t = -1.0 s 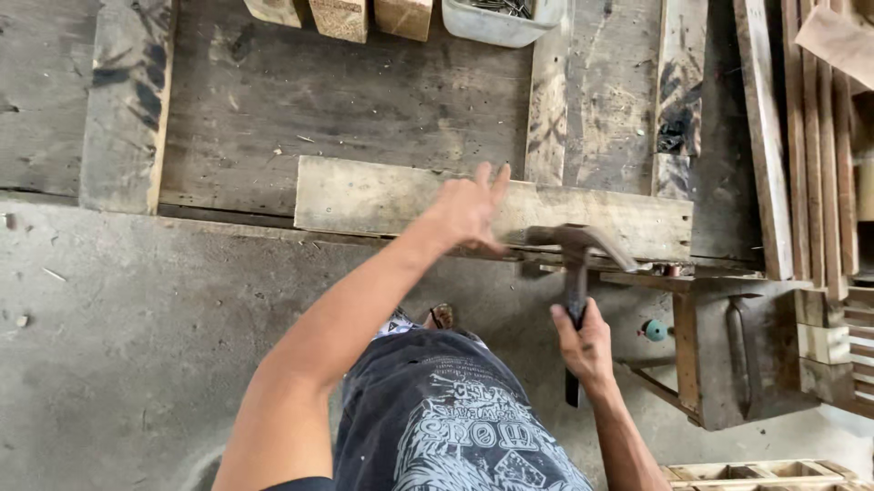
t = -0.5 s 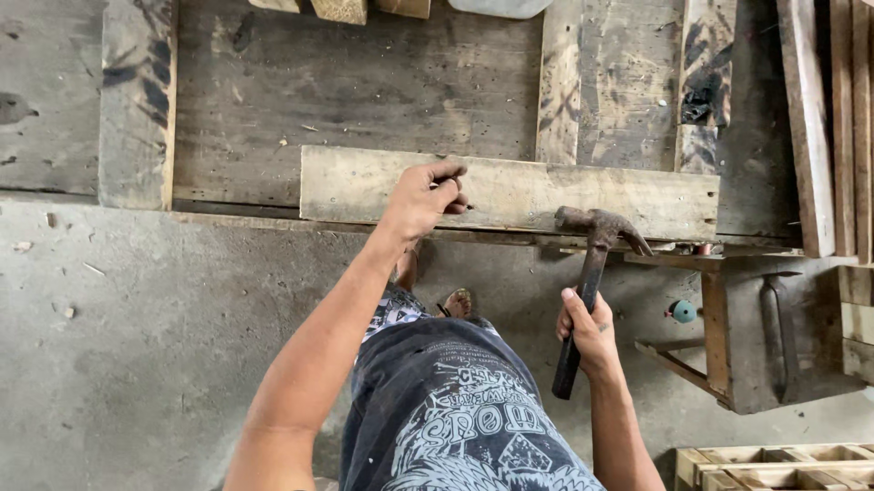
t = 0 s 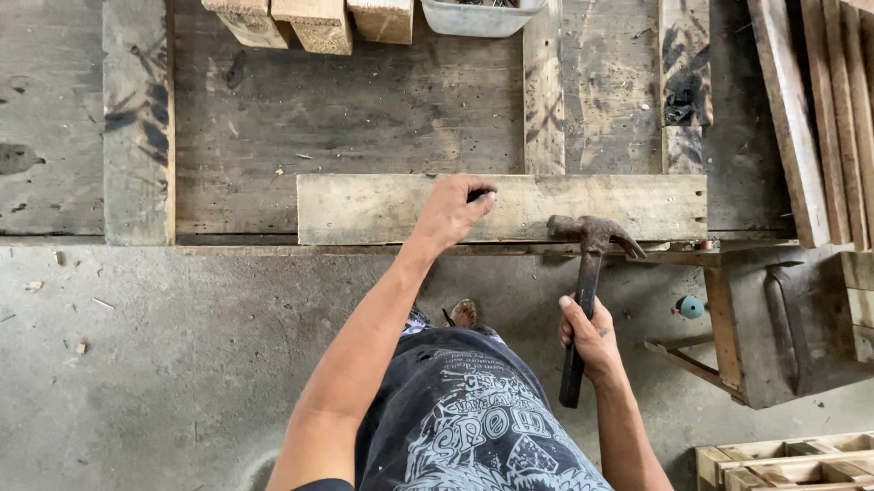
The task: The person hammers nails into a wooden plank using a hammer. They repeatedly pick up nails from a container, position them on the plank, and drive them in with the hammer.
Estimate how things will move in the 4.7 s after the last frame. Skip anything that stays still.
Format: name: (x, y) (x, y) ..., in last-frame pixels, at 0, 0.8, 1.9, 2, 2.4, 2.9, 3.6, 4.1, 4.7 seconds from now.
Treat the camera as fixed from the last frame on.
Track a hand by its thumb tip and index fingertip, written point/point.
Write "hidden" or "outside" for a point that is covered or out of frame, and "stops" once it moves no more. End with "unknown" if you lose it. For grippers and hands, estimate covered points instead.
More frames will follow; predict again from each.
claw hammer: (589, 270) (649, 227) (820, 335) (830, 275) (640, 220) (581, 234) (626, 220) (574, 242) (574, 245)
metal nail: (481, 194) (507, 204) (507, 204) (507, 204) (507, 204) (507, 204) (507, 204) hidden hidden
left hand: (492, 200)/(493, 189) (504, 208)/(508, 197) (473, 179)/(461, 181) (473, 181)/(461, 182) (475, 182)/(462, 183) (476, 179)/(463, 178) (481, 178)/(469, 177) (481, 183)/(468, 180) (476, 178)/(464, 174)
right hand: (564, 300)/(567, 306) (600, 267)/(631, 268) (813, 283)/(818, 276) (816, 283)/(830, 276) (614, 278)/(638, 279) (576, 270)/(590, 263) (605, 280)/(623, 278) (576, 281)/(591, 281) (572, 285)/(584, 279)

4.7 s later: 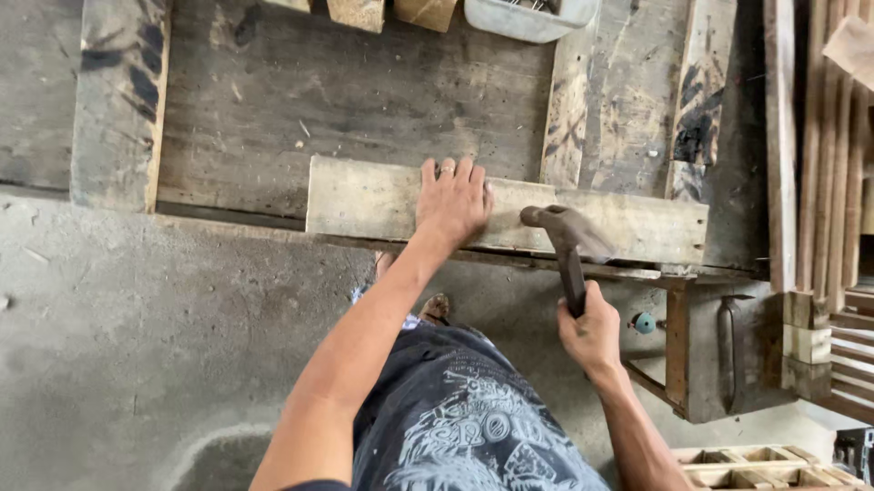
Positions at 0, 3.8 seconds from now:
left hand: (489, 185)/(475, 178) outside

